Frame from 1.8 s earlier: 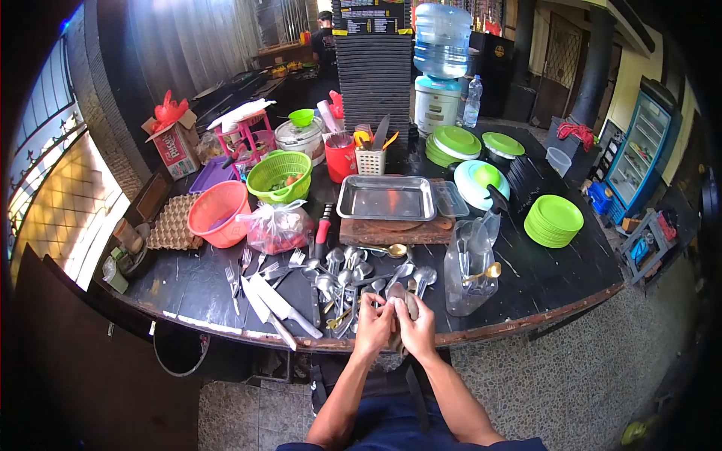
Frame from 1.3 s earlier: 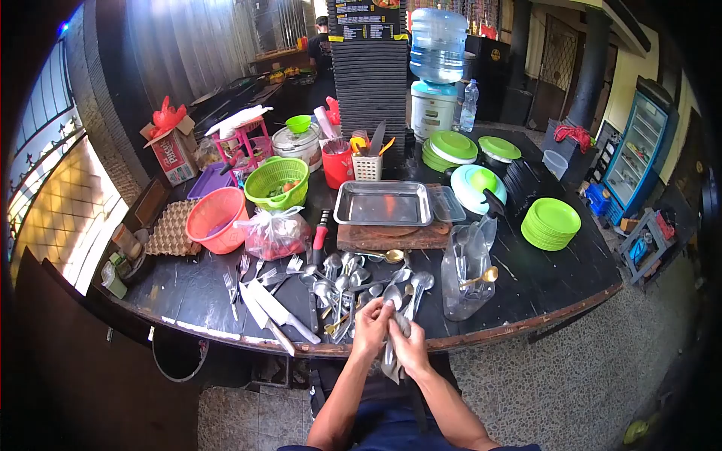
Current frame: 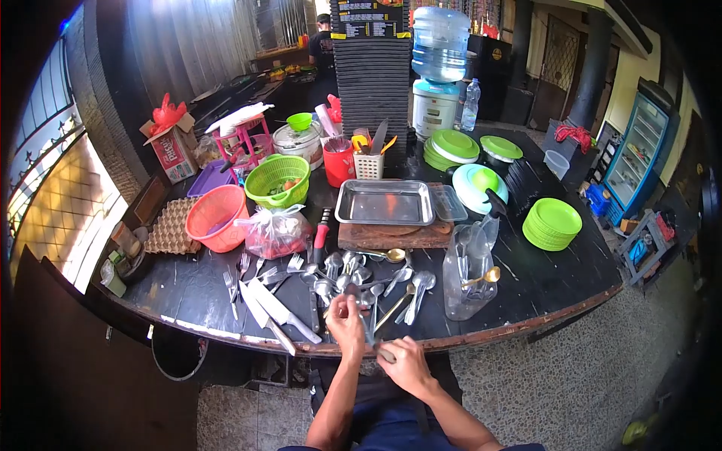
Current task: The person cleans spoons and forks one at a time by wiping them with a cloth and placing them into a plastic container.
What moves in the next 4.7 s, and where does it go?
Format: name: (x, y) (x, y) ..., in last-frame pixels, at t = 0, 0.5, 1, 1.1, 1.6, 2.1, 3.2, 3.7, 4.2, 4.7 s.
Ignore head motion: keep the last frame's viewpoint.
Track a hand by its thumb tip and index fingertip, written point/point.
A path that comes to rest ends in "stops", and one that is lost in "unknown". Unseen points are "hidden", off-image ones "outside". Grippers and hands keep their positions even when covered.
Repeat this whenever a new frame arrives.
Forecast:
grey wiping cloth: (386, 354) (396, 301) (419, 299) (400, 308) (426, 288) (407, 324) (382, 352) (416, 300) stops
silver spoon: (360, 315) (384, 328) (388, 313) (384, 321) (396, 312) (391, 311) (355, 324) (387, 247) (482, 271) hidden
left hand: (350, 295)/(351, 297) (390, 314)/(390, 298) (387, 313)/(386, 299) (396, 319)/(398, 303) (396, 316)/(400, 305) (392, 316)/(382, 310) (342, 295)/(342, 294) (384, 241)/(384, 236) (485, 271)/(493, 265) (424, 248)/(428, 240)
right hand: (381, 358)/(379, 342) (396, 312)/(398, 287) (421, 309)/(419, 288) (406, 322)/(395, 305) (433, 296)/(432, 276) (396, 315)/(393, 317) (367, 351)/(366, 347) (415, 302)/(420, 296) (410, 307)/(416, 301) (414, 303)/(420, 296)

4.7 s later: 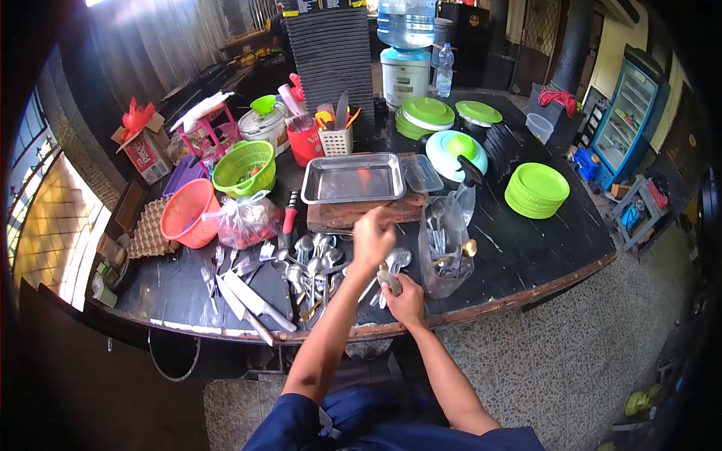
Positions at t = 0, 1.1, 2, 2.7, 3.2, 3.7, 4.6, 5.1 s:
grey wiping cloth: (389, 282) (389, 281) (368, 278) (373, 277) (357, 298) (390, 295) (386, 282) (353, 299)
silver spoon: hidden (351, 215) (354, 273) (364, 294) (370, 305) (376, 314) (339, 298) (344, 300)
left hand: (390, 225)/(394, 217) (351, 226)/(356, 228) (354, 272)/(375, 296) (361, 286)/(370, 302) (344, 280)/(361, 262) (373, 287)/(373, 277) (341, 287)/(339, 264) (355, 292)/(361, 284)
right hand: (385, 285)/(392, 276) (386, 284)/(393, 277) (373, 283)/(367, 264) (385, 284)/(372, 258) (364, 306)/(359, 281) (377, 295)/(373, 294) (385, 290)/(387, 271) (368, 304)/(351, 287)

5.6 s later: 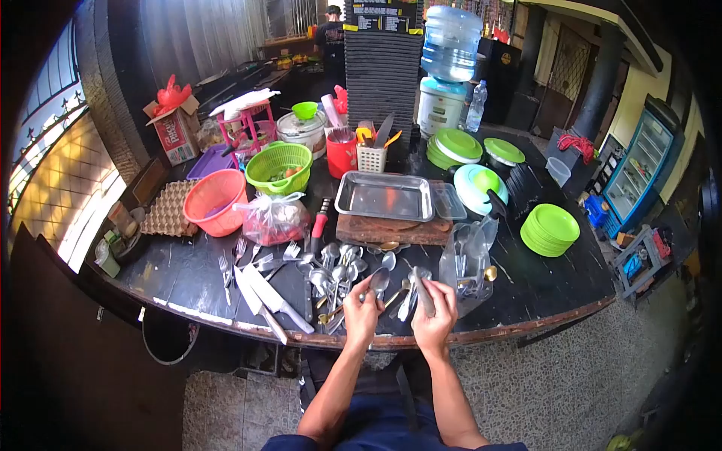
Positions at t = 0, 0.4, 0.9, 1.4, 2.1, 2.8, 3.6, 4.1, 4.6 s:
grey wiping cloth: (423, 294) (386, 303) (420, 287) (394, 321) (396, 319) (406, 305) (415, 292) (414, 296) (402, 291)
silver spoon: (376, 288) (375, 295) (383, 292) (379, 303) (320, 268) (475, 274) hidden hidden hidden
silver spoon: (388, 263) (388, 263) (388, 263) (388, 263) (388, 263) (388, 263) (395, 258) (370, 234) (383, 295)
left hand: (373, 289)/(376, 277) (377, 297)/(385, 284) (383, 286)/(388, 284) (382, 289)/(383, 282) (321, 266)/(317, 262) (470, 272)/(483, 269) (398, 258)/(395, 252) (365, 216)/(374, 215) (389, 291)/(391, 282)
right hand: (422, 297)/(424, 280) (388, 306)/(382, 290) (422, 287)/(420, 279) (382, 310)/(385, 305) (391, 324)/(401, 317) (409, 301)/(415, 296) (412, 295)/(419, 293) (412, 296)/(420, 294) (405, 296)/(406, 277)

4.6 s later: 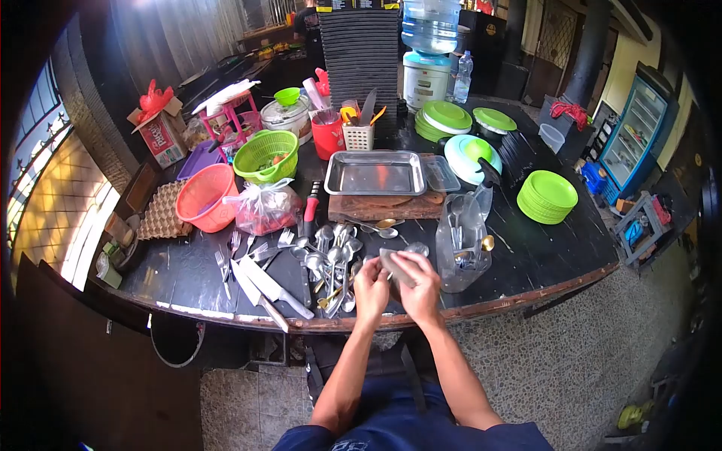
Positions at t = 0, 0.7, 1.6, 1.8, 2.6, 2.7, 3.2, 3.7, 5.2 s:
grey wiping cloth: (396, 268) (408, 282) (400, 278) (399, 281) (394, 295) (393, 295) (394, 313) (392, 270) (405, 293)
silver spoon: (378, 274) (376, 291) (393, 307) (390, 305) (379, 280) (378, 280) (367, 274) (388, 302) (389, 270)
left hand: (384, 269)/(385, 259) (372, 260)/(387, 258) (387, 267)/(387, 245) (381, 268)/(385, 244) (369, 259)/(380, 253) (365, 259)/(375, 252) (360, 257)/(367, 259) (398, 277)/(399, 259) (384, 267)/(369, 264)
right hand: (400, 273)/(399, 253) (407, 279)/(405, 265) (391, 285)/(388, 273) (390, 283)/(389, 273) (379, 300)/(379, 290) (378, 303)/(378, 293) (380, 307)/(381, 305) (407, 278)/(394, 253) (388, 278)/(385, 282)

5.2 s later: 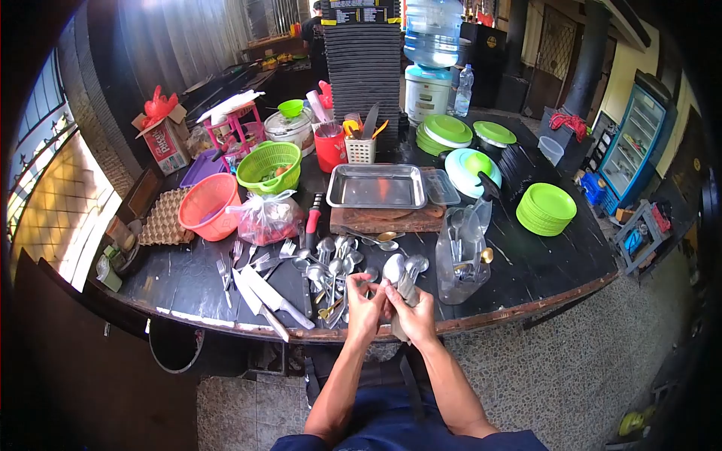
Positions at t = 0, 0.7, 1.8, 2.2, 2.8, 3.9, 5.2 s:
grey wiping cloth: (405, 304) (389, 324) (414, 284) (401, 304) (382, 324) hidden (407, 282)
silver spoon: (390, 282) (364, 296) (394, 318) (385, 309) (352, 295) (478, 251) hidden
left hand: (385, 279)/(370, 276) (347, 271)/(355, 270) (401, 285)/(398, 274) (384, 278)/(382, 272) (336, 269)/(336, 266) (472, 235)/(477, 233) (392, 244)/(391, 241)
right hand: (388, 289)/(386, 293) (373, 328)/(373, 327) (404, 280)/(399, 281) (388, 298)/(385, 301) (370, 334)/(377, 330) (402, 287)/(409, 282) (402, 285)/(409, 284)

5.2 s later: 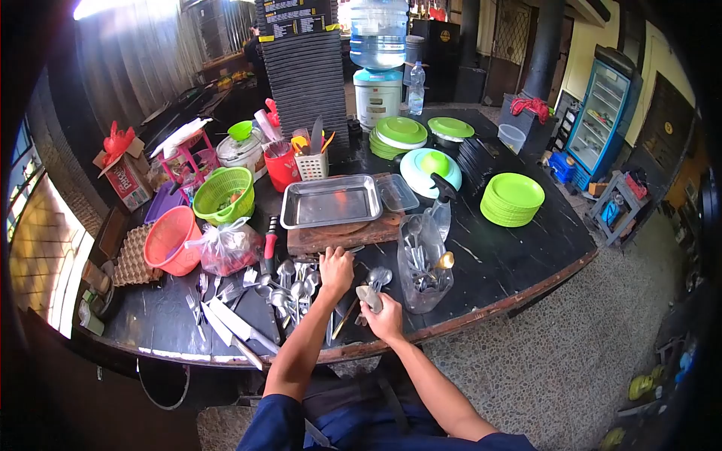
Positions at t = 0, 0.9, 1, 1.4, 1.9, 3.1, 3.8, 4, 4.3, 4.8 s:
grey wiping cloth: (369, 298) (372, 282) (348, 289) (347, 309) (384, 287) (365, 320) (356, 339) (362, 332) (366, 333) (349, 299)
gold spoon: (342, 253) (347, 292) (341, 299) (339, 300) (365, 300) (351, 314) (329, 312) (336, 304) (320, 307) (344, 312)
left hand: (350, 260)/(349, 257) (347, 292)/(350, 280) (348, 297)/(354, 287) (334, 302)/(343, 282) (369, 309)/(372, 290) (348, 301)/(345, 295) (314, 290)/(318, 290) (332, 292)/(335, 292) (301, 291)/(304, 295) (340, 297)/(347, 282)
right hand: (364, 302)/(371, 300) (370, 288)/(374, 273) (356, 300)/(352, 273) (352, 320)/(344, 289) (384, 297)/(374, 286) (353, 309)/(351, 306) (338, 338)/(336, 332) (345, 331)/(347, 330) (350, 340)/(356, 334) (354, 304)/(350, 278)

